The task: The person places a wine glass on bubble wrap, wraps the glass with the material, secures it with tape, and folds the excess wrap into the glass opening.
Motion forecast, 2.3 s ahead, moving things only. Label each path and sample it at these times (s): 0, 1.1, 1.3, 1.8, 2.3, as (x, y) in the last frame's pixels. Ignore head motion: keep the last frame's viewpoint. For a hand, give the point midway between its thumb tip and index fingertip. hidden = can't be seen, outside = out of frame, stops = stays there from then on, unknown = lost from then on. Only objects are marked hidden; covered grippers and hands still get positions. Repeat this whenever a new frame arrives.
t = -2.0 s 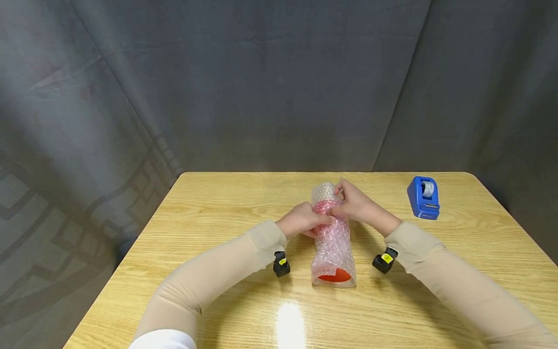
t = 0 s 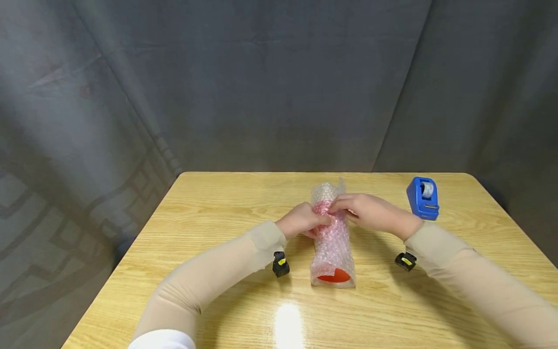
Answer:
red wine glass in bubble wrap: (331, 236) (332, 235) (332, 234) (342, 191) (342, 200)
left hand: (333, 224) (333, 224) (333, 223) (335, 192) (335, 205)
right hand: (341, 214) (343, 216) (343, 213) (358, 187) (357, 199)

